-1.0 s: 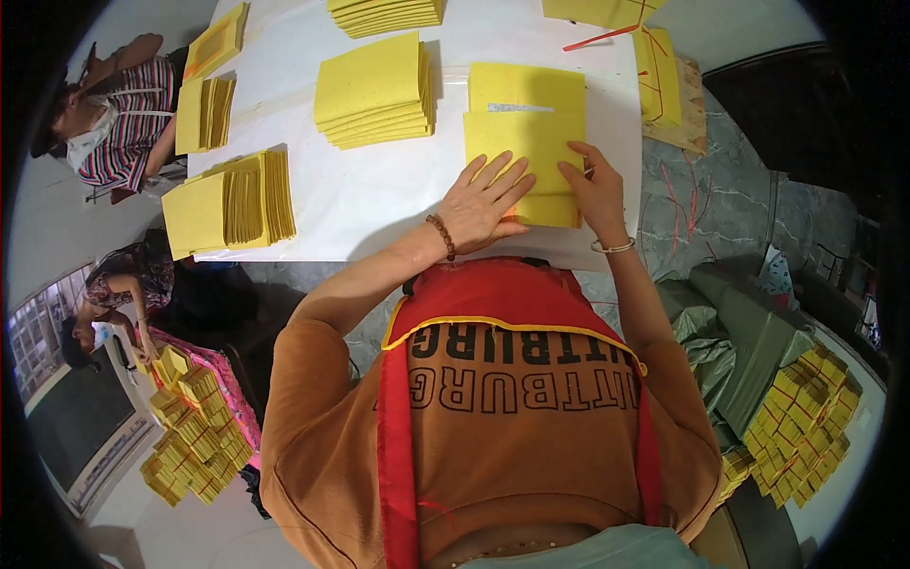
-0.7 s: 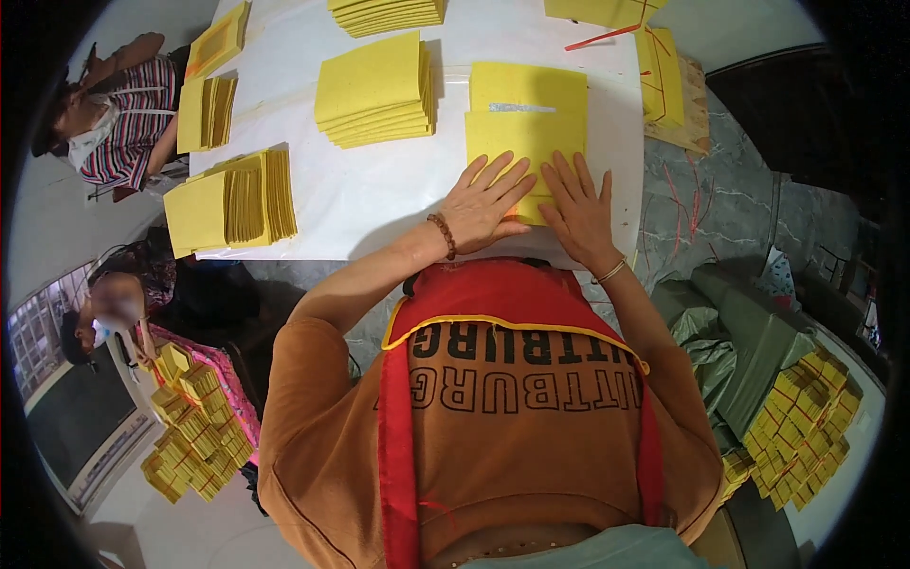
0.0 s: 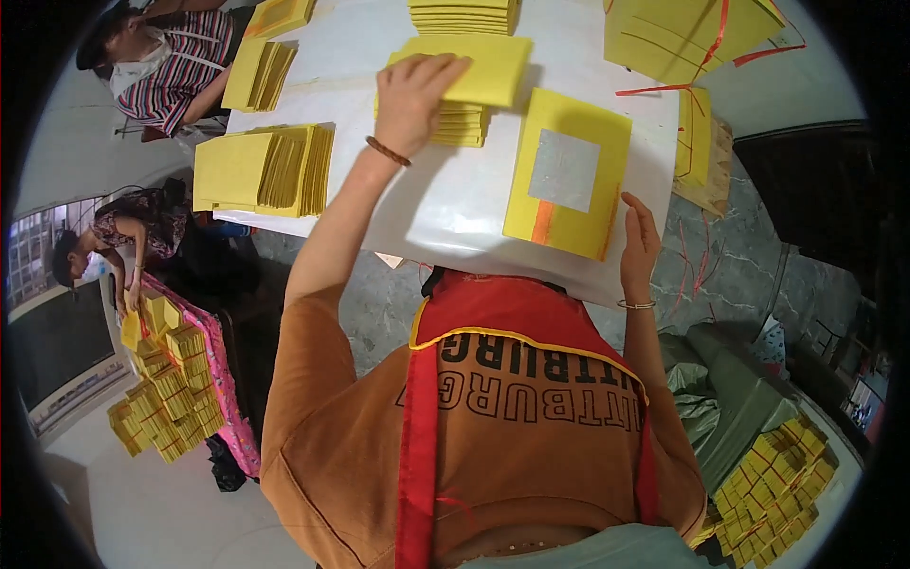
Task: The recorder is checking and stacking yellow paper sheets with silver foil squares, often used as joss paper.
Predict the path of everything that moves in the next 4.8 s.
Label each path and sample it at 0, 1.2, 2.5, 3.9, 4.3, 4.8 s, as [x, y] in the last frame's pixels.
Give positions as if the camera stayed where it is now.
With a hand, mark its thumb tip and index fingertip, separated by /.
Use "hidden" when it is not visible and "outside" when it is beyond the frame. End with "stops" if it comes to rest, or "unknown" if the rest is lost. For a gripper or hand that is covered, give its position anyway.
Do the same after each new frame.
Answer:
yellow joss paper packet with silver foil: [462, 68] [429, 68] stops
yellow joss paper packet with silver foil: [567, 171] [567, 171] [564, 197] [563, 187] [560, 221] [568, 182]
left hand: [427, 94]/[466, 60] [476, 143]/[495, 102] [533, 190]/[532, 192] [522, 196]/[537, 173] [508, 219]/[533, 218] [525, 178]/[522, 160]
right hand: [634, 211]/[626, 194] [585, 222]/[588, 204] [626, 205]/[603, 193] [596, 213]/[597, 198] [591, 243]/[592, 223] [595, 203]/[606, 181]

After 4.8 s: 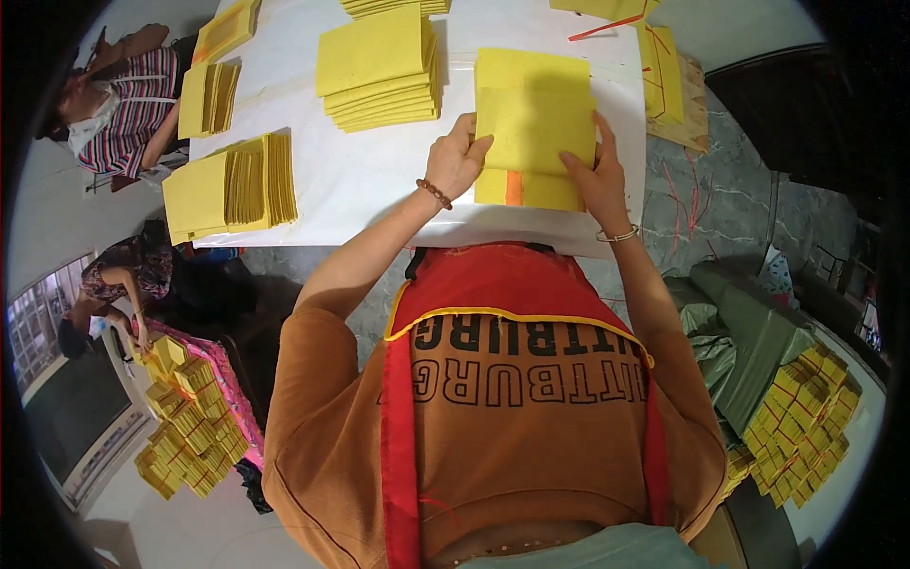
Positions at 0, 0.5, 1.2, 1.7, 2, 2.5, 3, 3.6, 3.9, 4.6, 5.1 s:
yellow joss paper packet with silver foil: [535, 135] [533, 133] [538, 145] [467, 44] [378, 59] hidden hidden hidden hidden hidden hidden
stack of folded yellow joss paper: [380, 81] [380, 81] [380, 81] [380, 81] [380, 81] [393, 82] [387, 86] [387, 101] [382, 90] [372, 89] [387, 100]
left hand: [488, 139]/[482, 123] [496, 133]/[491, 93] [533, 176]/[557, 143] [431, 65]/[452, 30] [363, 74]/[380, 45] [354, 79]/[343, 90] [359, 94]/[367, 87] [382, 149]/[353, 97] [373, 130]/[344, 89] [381, 129]/[325, 91] [401, 149]/[348, 91]
right hand: [566, 152]/[574, 127] [560, 147]/[573, 120] [563, 173]/[567, 140] [608, 124]/[604, 103] [467, 81]/[466, 61] [412, 77]/[420, 57] [412, 86]/[423, 51] [426, 127]/[425, 46] [405, 98]/[409, 65] [399, 120]/[400, 43] [408, 125]/[415, 26]

